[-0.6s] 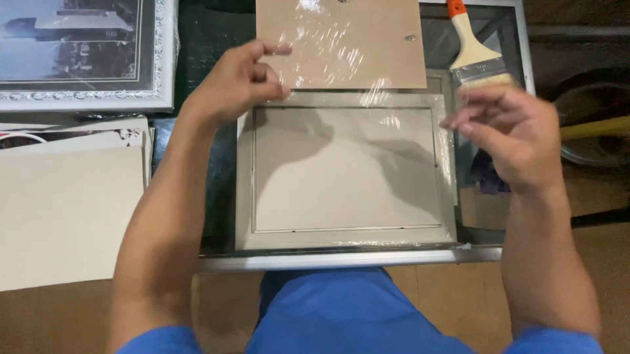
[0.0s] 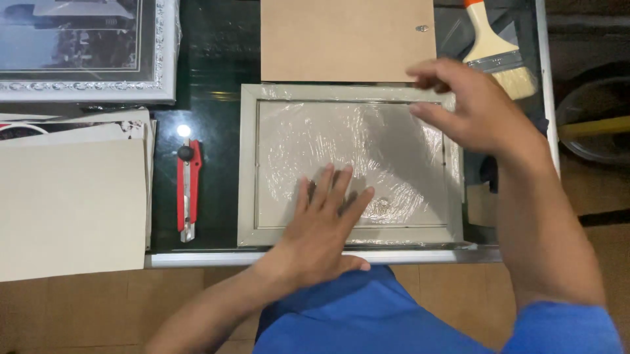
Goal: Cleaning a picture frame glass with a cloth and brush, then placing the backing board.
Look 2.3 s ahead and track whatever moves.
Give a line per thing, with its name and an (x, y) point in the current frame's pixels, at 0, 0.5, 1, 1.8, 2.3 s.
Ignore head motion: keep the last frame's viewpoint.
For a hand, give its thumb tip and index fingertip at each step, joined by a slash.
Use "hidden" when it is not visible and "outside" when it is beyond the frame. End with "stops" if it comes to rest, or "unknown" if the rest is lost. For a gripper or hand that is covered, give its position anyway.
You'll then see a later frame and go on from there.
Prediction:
brown backing board: (348, 35) (345, 26) (345, 34) (354, 170) (352, 167)
left hand: (364, 264)/(368, 191) (360, 246)/(366, 209) (359, 248)/(364, 212) (357, 249)/(358, 235) (320, 249)/(310, 213)
right hand: (417, 110)/(412, 75) (349, 9)/outside outside (402, 237)/(368, 193) (389, 236)/(388, 188)

